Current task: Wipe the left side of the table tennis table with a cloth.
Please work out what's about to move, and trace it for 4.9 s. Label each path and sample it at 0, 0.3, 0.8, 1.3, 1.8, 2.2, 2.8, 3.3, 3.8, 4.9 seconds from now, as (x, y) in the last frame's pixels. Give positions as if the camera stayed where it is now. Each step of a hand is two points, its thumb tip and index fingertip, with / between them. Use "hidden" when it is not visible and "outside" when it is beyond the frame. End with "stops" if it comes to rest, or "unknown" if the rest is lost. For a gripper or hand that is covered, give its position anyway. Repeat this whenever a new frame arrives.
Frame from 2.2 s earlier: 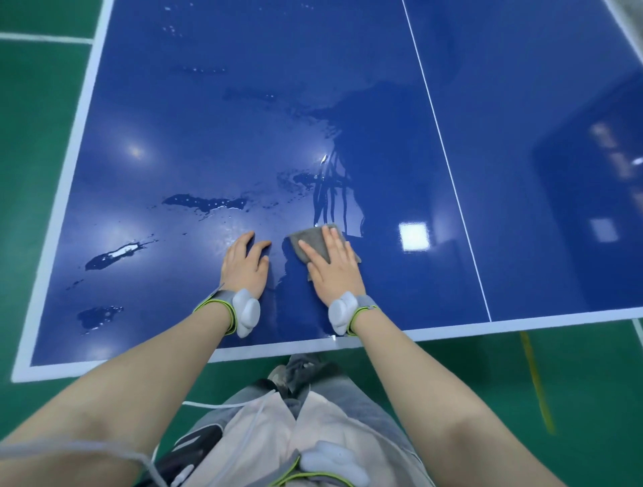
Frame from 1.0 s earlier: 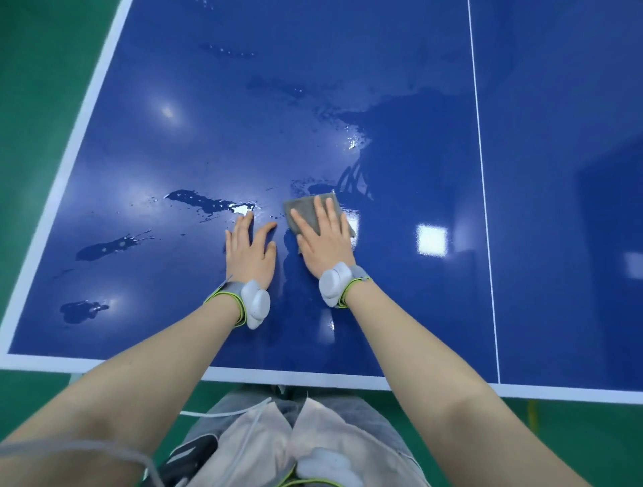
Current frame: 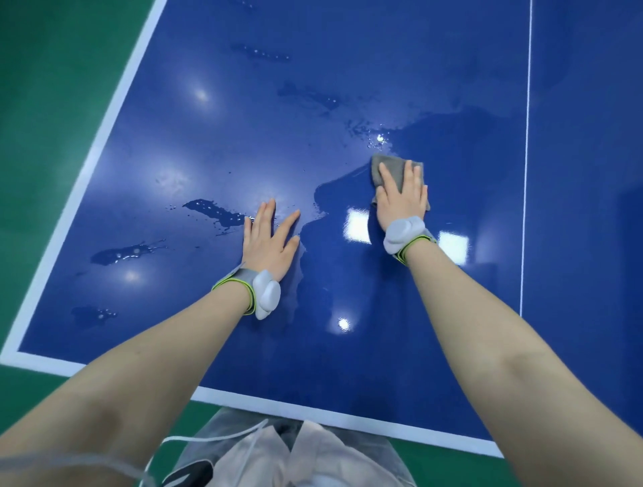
gray cleaning cloth: (399, 181) (363, 173) (356, 158) (360, 181) (304, 211) (281, 237) (263, 269) (270, 302) (278, 331) (219, 367)
left hand: (292, 232)/(295, 207) (296, 230)/(298, 201) (294, 228)/(295, 199) (280, 238)/(278, 200) (247, 251)/(252, 215) (226, 264)/(233, 226) (201, 276)/(211, 239) (192, 284)/(204, 248) (191, 289)/(202, 253) (160, 354)/(168, 314)
right hand: (382, 188)/(383, 164) (348, 182)/(344, 157) (338, 167)/(339, 141) (342, 189)/(346, 165) (291, 222)/(287, 197) (259, 241)/(265, 214) (240, 273)/(250, 243) (245, 302)/(265, 275) (249, 337)/(268, 309) (190, 394)/(203, 363)

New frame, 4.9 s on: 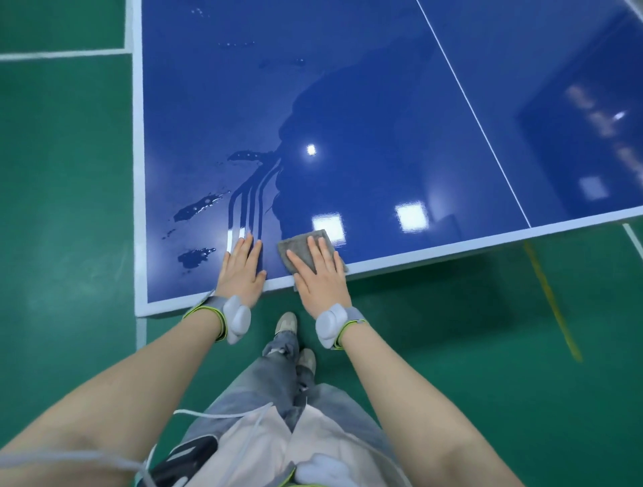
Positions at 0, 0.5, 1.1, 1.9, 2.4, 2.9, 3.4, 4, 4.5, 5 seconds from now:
gray cleaning cloth: (309, 256) (301, 265) (280, 268) (229, 281) (247, 267) (249, 261) (246, 236) (259, 207) (232, 185) (218, 184)
left hand: (261, 265)/(253, 235) (259, 284)/(250, 251) (223, 302)/(218, 260) (186, 293)/(179, 256) (178, 298)/(178, 258) (171, 289)/(172, 248) (169, 252)/(165, 216) (176, 230)/(174, 197) (177, 204)/(179, 182) (168, 200)/(182, 181)
right hand: (299, 278)/(294, 266) (286, 280)/(282, 260) (256, 277)/(262, 251) (202, 290)/(213, 265) (228, 271)/(234, 245) (232, 266)/(239, 240) (227, 242)/(234, 219) (246, 213)/(247, 193) (225, 196)/(216, 178) (207, 196)/(202, 175)

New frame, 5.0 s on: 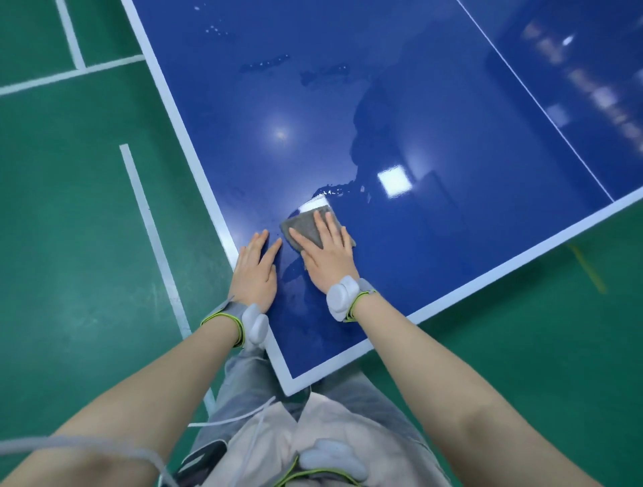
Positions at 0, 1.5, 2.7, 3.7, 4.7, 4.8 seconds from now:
gray cleaning cloth: (314, 232) (322, 311) (298, 361) (242, 257) (245, 228) (239, 220)
left hand: (267, 261)/(273, 236) (252, 275)/(265, 247) (249, 310)/(267, 292) (210, 214)/(231, 200) (214, 191)/(236, 186) (217, 187)/(235, 185)
right hand: (306, 247)/(293, 225) (301, 318)/(309, 295) (282, 371)/(293, 335) (228, 259)/(242, 232) (228, 228)/(244, 204) (216, 220)/(228, 200)

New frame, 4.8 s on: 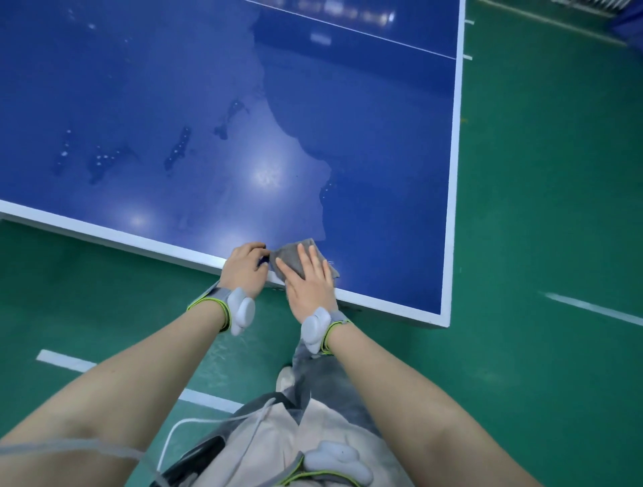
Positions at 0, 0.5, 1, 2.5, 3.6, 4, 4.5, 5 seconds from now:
gray cleaning cloth: (302, 262) (303, 234) (312, 201) (316, 159) (270, 140) (290, 159) (276, 178) (268, 190)
left hand: (262, 259)/(267, 247) (268, 231)/(265, 211) (268, 206)/(262, 186) (222, 172)/(216, 161) (207, 161)/(210, 142) (201, 165)/(207, 145) (200, 173)/(205, 154) (193, 184)/(199, 162)
right hand: (290, 278)/(277, 259) (291, 254)/(288, 243) (296, 210)/(297, 187) (298, 164)/(305, 146) (255, 143)/(261, 125) (277, 162)/(282, 146) (260, 180)/(268, 170) (250, 193)/(259, 186)

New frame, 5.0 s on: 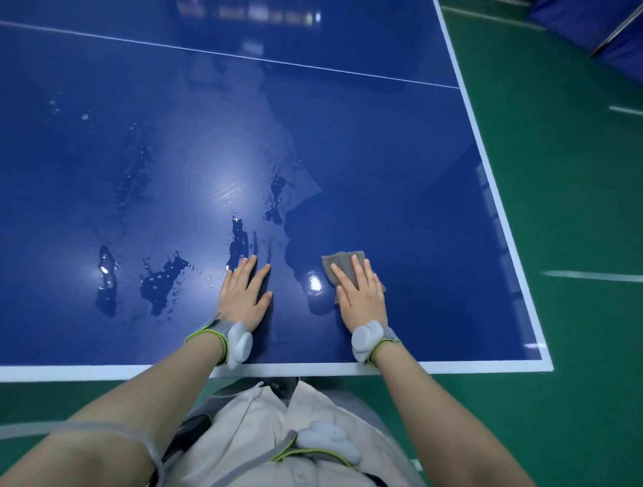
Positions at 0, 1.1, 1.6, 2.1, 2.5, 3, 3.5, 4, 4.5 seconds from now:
gray cleaning cloth: (350, 274) (358, 318) (357, 339) (352, 344) (366, 330) (327, 337) (263, 331) (222, 331) (239, 302)
left hand: (268, 286)/(265, 258) (282, 332)/(269, 303) (292, 351)/(275, 321) (291, 362)/(280, 331) (255, 366)/(260, 334) (214, 351)/(220, 315) (189, 321)/(191, 292) (182, 328)/(189, 295) (180, 325)/(188, 299)
right hand: (339, 286)/(331, 268) (351, 338)/(339, 317) (356, 366)/(341, 349) (339, 360)/(331, 331) (346, 337)/(351, 309) (306, 344)/(314, 316) (248, 350)/(247, 324) (203, 361)/(205, 340) (223, 314)/(222, 287)

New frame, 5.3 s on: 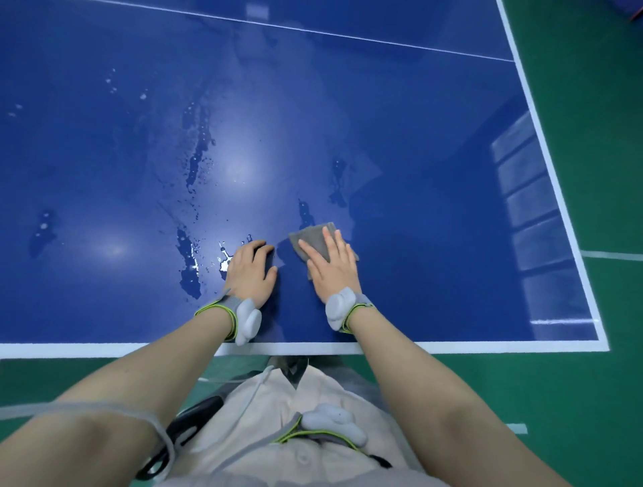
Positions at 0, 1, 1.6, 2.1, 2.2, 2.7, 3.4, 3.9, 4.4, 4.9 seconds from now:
gray cleaning cloth: (320, 246) (311, 205) (319, 182) (333, 165) (318, 164) (328, 148) (327, 124) (320, 117) (303, 111) (296, 98)
left hand: (272, 265)/(268, 244) (279, 235)/(275, 211) (282, 210)/(275, 189) (284, 194)/(277, 174) (286, 189)/(278, 170) (288, 164)/(280, 143) (286, 148)/(278, 140) (284, 138)/(265, 128) (284, 132)/(263, 124) (283, 132)/(263, 126)
right hand: (314, 258)/(306, 237) (304, 218)/(291, 200) (311, 195)/(297, 176) (318, 175)/(315, 153) (313, 177)/(301, 159) (319, 160)/(310, 141) (320, 133)/(312, 120) (315, 127)/(305, 117) (299, 127)/(286, 113) (293, 112)/(280, 95)

